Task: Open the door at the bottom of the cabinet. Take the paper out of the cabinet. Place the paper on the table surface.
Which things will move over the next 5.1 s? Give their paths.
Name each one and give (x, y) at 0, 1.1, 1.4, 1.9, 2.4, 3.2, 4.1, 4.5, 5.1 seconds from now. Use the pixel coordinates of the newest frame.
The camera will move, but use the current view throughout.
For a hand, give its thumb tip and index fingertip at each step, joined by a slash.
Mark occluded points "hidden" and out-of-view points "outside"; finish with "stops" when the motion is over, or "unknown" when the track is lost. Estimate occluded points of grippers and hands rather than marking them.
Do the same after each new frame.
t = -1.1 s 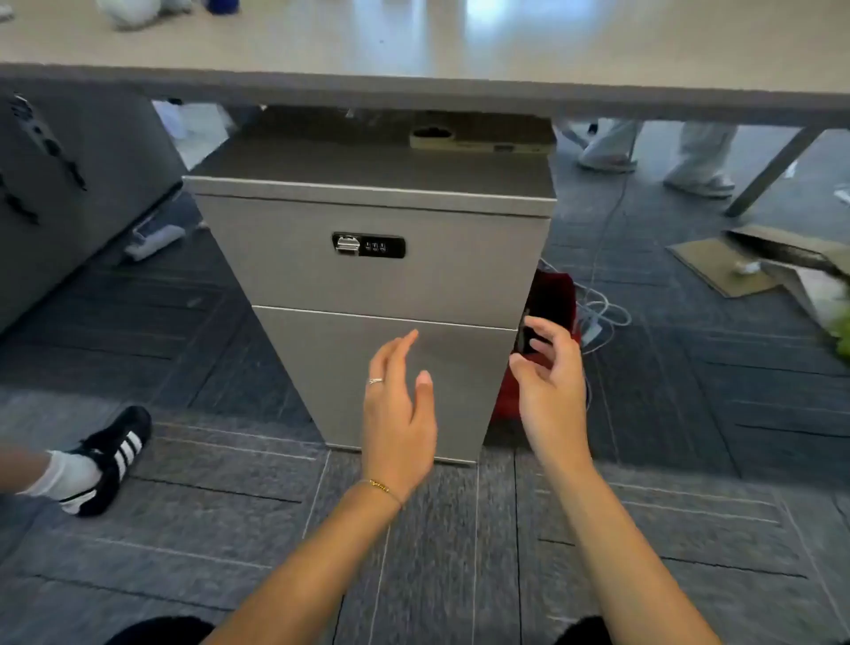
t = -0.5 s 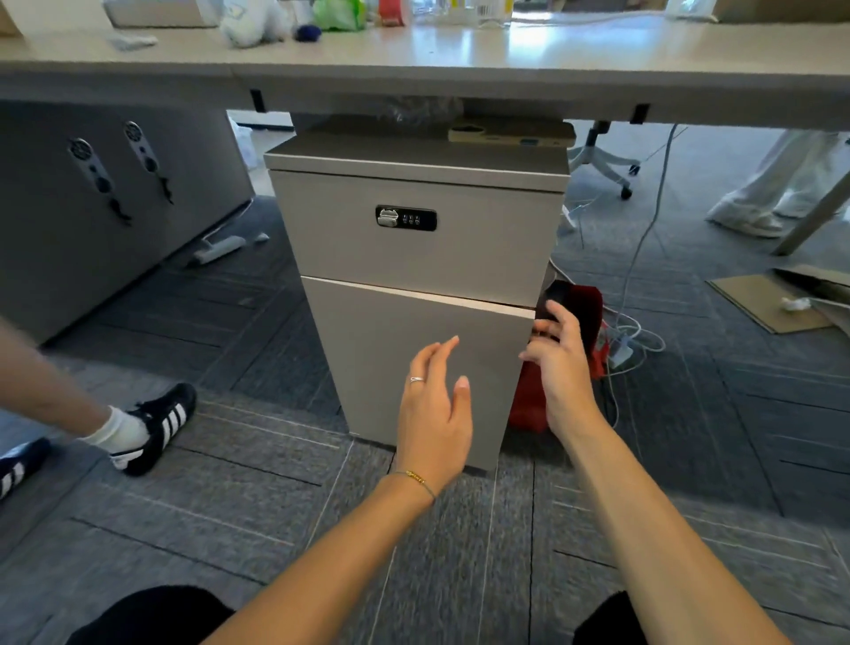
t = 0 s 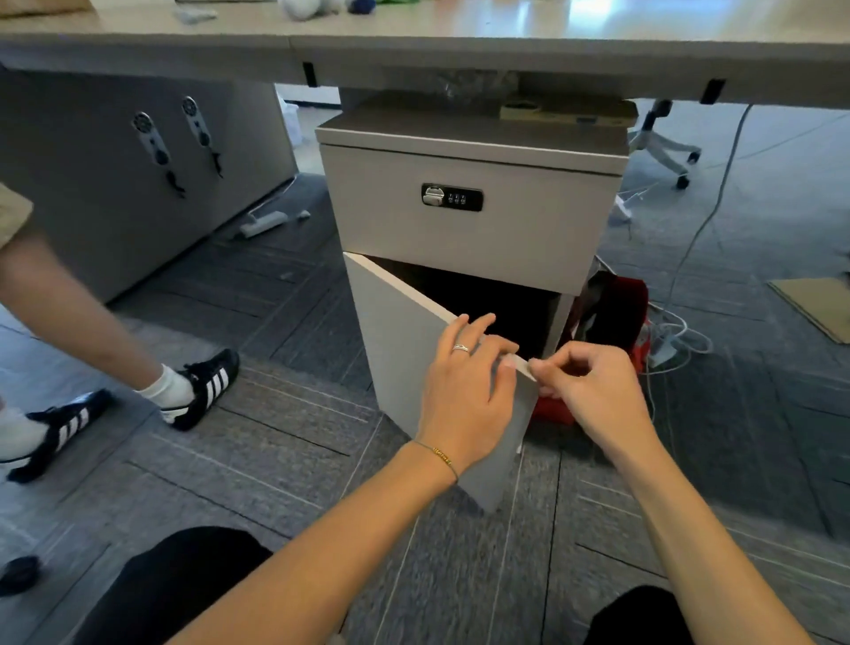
grey hinged cabinet door: (425, 379) (312, 383) (304, 392) (289, 376) stops
stack of white paper: hidden (463, 374) (463, 374) (463, 374) (463, 374) (458, 410) (440, 449) (417, 459) outside
left hand: (507, 356)/(513, 350) (263, 370)/(284, 343) (263, 345)/(267, 339) (374, 370)/(381, 341) (409, 423)/(415, 401) (419, 436)/(422, 432) (398, 427)/(404, 439) (352, 428)/(360, 443) outside
right hand: (529, 360)/(535, 381) (255, 422)/(252, 410) (279, 406)/(269, 394) (392, 386)/(378, 371) (469, 411)/(468, 401) (464, 478)/(458, 434) (487, 455)/(482, 436) (493, 468)/(488, 447) outside

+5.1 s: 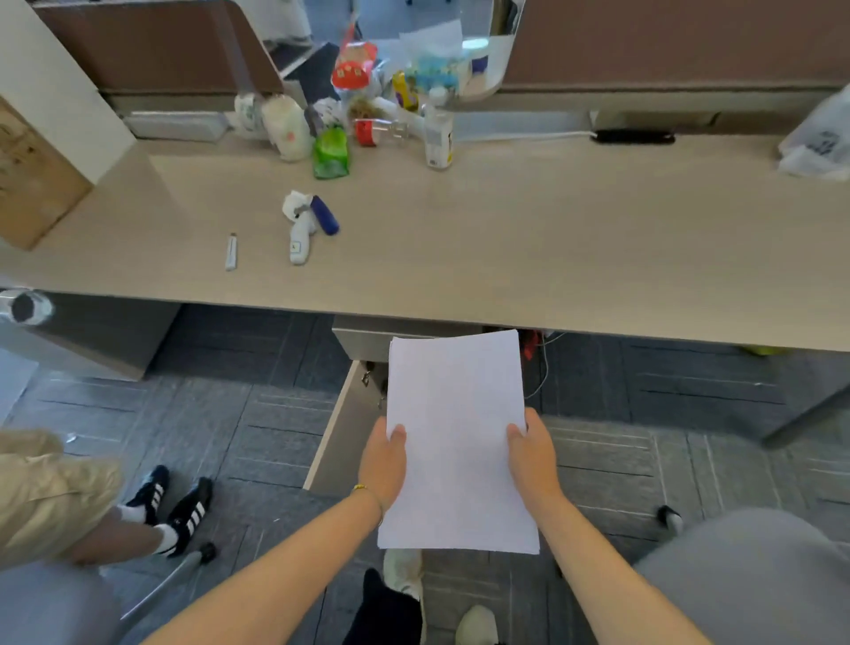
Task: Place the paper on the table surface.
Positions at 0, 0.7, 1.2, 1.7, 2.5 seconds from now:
stack of white paper: (458, 442) (543, 224) (550, 149) (539, 145) (517, 179)
left hand: (400, 424)/(409, 421) (494, 226)/(497, 214) (504, 159)/(506, 151) (502, 161)/(504, 150) (490, 169)/(472, 171)
right hand: (513, 433)/(499, 415) (602, 230)/(591, 207) (592, 171)/(584, 153) (574, 170)/(565, 155) (548, 182)/(552, 171)

